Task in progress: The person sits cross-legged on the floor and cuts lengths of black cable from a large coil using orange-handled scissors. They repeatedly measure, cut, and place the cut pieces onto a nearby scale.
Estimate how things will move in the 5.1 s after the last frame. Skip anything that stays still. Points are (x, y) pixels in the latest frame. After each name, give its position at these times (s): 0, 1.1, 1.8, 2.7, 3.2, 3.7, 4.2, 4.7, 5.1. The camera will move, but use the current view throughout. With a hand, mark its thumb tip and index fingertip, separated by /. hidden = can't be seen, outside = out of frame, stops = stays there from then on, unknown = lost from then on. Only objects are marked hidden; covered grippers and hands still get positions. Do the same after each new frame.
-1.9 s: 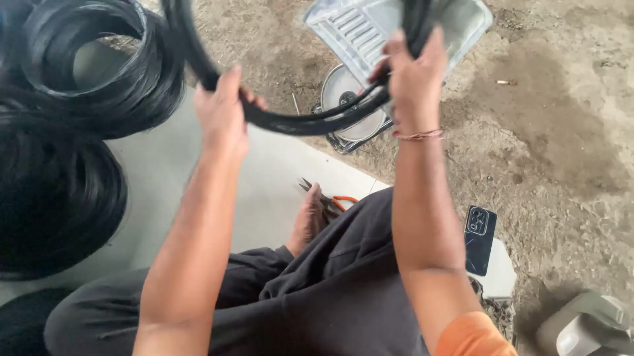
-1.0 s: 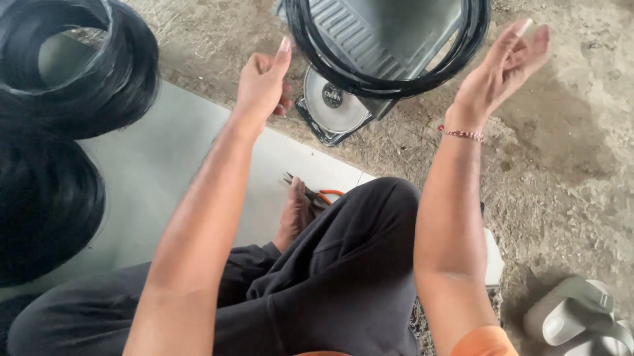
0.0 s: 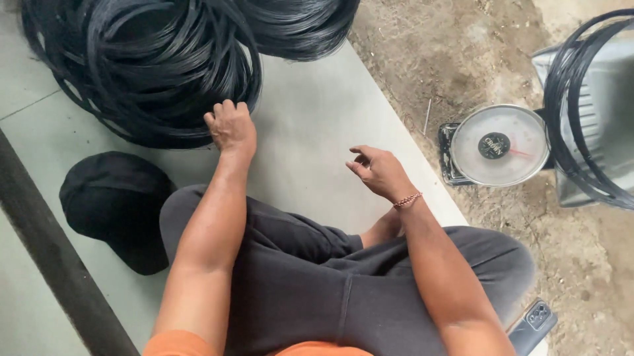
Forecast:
thin black wire coil: (183, 74) (297, 108) (391, 148) (418, 176) (376, 145) (361, 121) (370, 120) (402, 119) (393, 150)
loose thin black wire coil: hidden (259, 92) (272, 101) stops
left hand: (241, 113)/(241, 115) (234, 108)/(227, 96) (343, 142)/(343, 99) (429, 192)/(400, 166) (352, 205)/(341, 198) (358, 173)/(348, 176) (366, 164)/(356, 165) (411, 119)/(391, 130) (379, 198)/(372, 197)
right hand: (348, 164)/(350, 151) (376, 143)/(407, 109) (452, 147)/(436, 157) (441, 174)/(446, 194) (357, 204)/(358, 204) (475, 190)/(482, 179) (337, 231)/(335, 234) (346, 354)/(385, 307) (408, 269)/(413, 261)

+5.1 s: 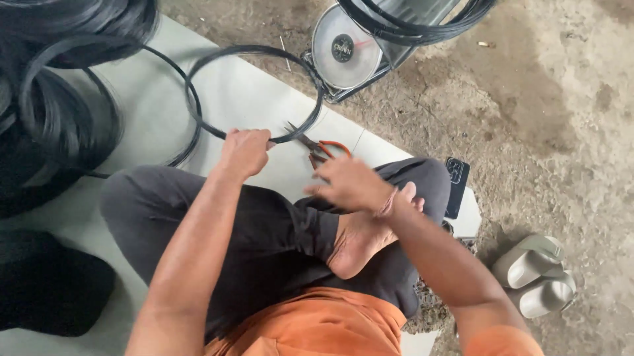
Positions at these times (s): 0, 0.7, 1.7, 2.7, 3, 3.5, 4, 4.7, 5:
thin black wire coil: (255, 94) (254, 99) (257, 71) (234, 106) (234, 107) (235, 104) stops
thin tie wire: hidden hidden (370, 154) (292, 120) (303, 136) (306, 127) (260, 100) (318, 135) (319, 135)
left hand: (269, 144)/(264, 147) (268, 159)/(269, 156) (261, 114)/(258, 123) (250, 140)/(245, 137) (274, 140)/(272, 149) (258, 135)/(259, 144) (231, 119)/(244, 131) (276, 146)/(274, 158) (271, 144)/(270, 149)
right hand: (302, 187)/(314, 180) (367, 105)/(367, 106) (361, 134)/(358, 135) (338, 138)/(340, 141) (323, 139)/(329, 141) (346, 122)/(352, 124) (333, 131)/(339, 130) (370, 108)/(359, 108) (372, 107)/(365, 104)

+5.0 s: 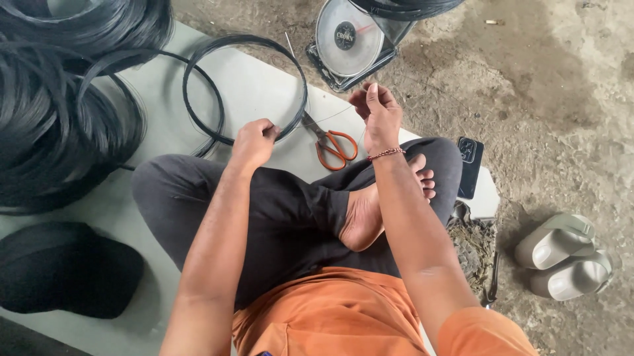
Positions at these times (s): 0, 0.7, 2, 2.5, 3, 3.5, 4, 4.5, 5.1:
thin black wire coil: (245, 91) (244, 95) (274, 107) (273, 107) (277, 107) (282, 104) (293, 101) stops
thin tie wire: (322, 118) (319, 114) (281, 81) hidden hidden hidden hidden hidden hidden
left hand: (278, 130)/(277, 136) (279, 141)/(277, 140) (265, 67)/(261, 96) (256, 77)/(266, 98) (267, 79)/(274, 104) (267, 77)/(272, 102) (278, 71)/(282, 102) (279, 70)/(283, 98) (283, 55)/(300, 89)
right hand: (372, 85)/(364, 84) (363, 92)/(355, 93) (290, 89)/(282, 91) (337, 53)/(332, 53) (311, 63)/(314, 52) (313, 58)/(314, 55) (335, 42)/(337, 48) (325, 46)/(343, 37) (283, 73)/(287, 80)

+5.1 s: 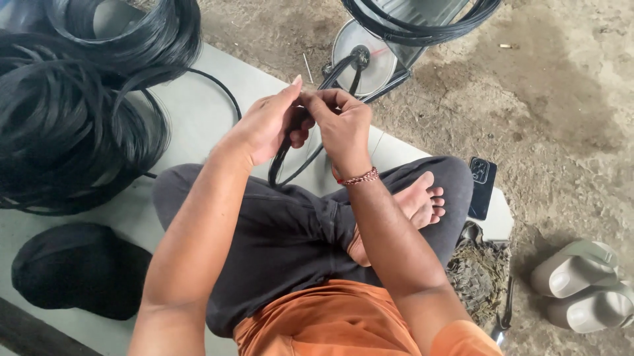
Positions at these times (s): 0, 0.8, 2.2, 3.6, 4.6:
thin black wire coil: (312, 121) (271, 106) (297, 105) (305, 111) (307, 110)
left hand: (301, 78)/(315, 109) (268, 69)/(286, 69) (284, 64)/(267, 101) (291, 74)/(265, 113) (292, 78)/(260, 113)
right hand: (300, 94)/(303, 101) (334, 68)/(334, 70) (357, 67)/(357, 61) (311, 60)/(342, 39) (309, 72)/(311, 66)

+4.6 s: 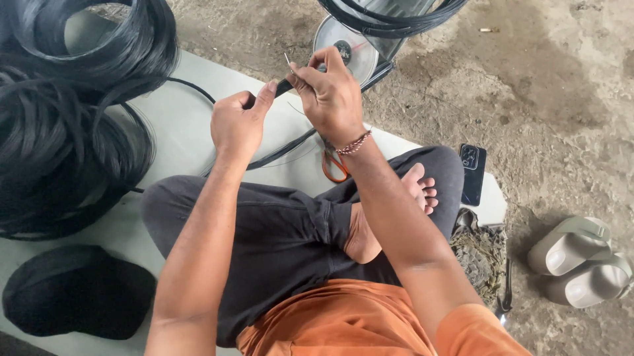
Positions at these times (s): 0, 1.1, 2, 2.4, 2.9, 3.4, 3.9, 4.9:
thin black wire coil: (292, 114) (302, 109) (238, 99) (238, 97) (251, 102) (270, 109) (278, 106) (299, 108)
thin tie wire: hidden hidden (300, 111) (299, 109) (313, 80) (282, 104) (277, 111) (269, 95)
left hand: (274, 82)/(244, 121) (256, 83)/(240, 121) (196, 77)/(213, 92) (200, 84)/(213, 106) (216, 86)/(230, 107) (254, 101)/(266, 119) (257, 98)/(266, 120) (267, 112)/(265, 122)
right hand: (290, 76)/(293, 69) (303, 75)/(279, 68) (309, 117)/(312, 115) (306, 115)/(312, 113) (331, 69)/(328, 74) (296, 110)/(289, 107) (287, 118)/(283, 118) (266, 94)/(271, 100)

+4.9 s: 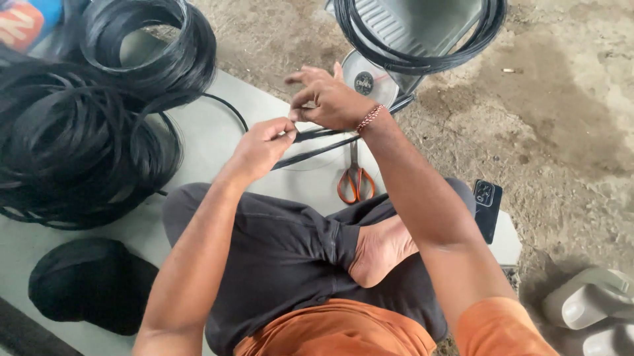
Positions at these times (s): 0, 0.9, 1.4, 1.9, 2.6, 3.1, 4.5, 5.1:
thin black wire coil: (322, 134) (305, 135) (303, 150) (322, 152) (330, 144) (316, 147) (327, 153) (335, 156)
thin tie wire: (295, 121) (285, 135) (295, 163) (308, 133) (309, 130) (301, 138) (297, 140) (308, 153)
left hand: (292, 136)/(289, 145) (277, 128)/(274, 141) (284, 135)/(289, 142) (304, 149)/(309, 151) (305, 147)/(306, 147) (294, 135)/(295, 134) (303, 144)/(309, 147) (303, 160)/(298, 162)
right hand: (292, 119)/(296, 124) (278, 122)/(284, 122) (304, 174)/(309, 181) (309, 123)/(313, 129) (301, 117)/(310, 121) (307, 141)/(308, 149) (303, 128)/(314, 137) (298, 140)/(301, 137)

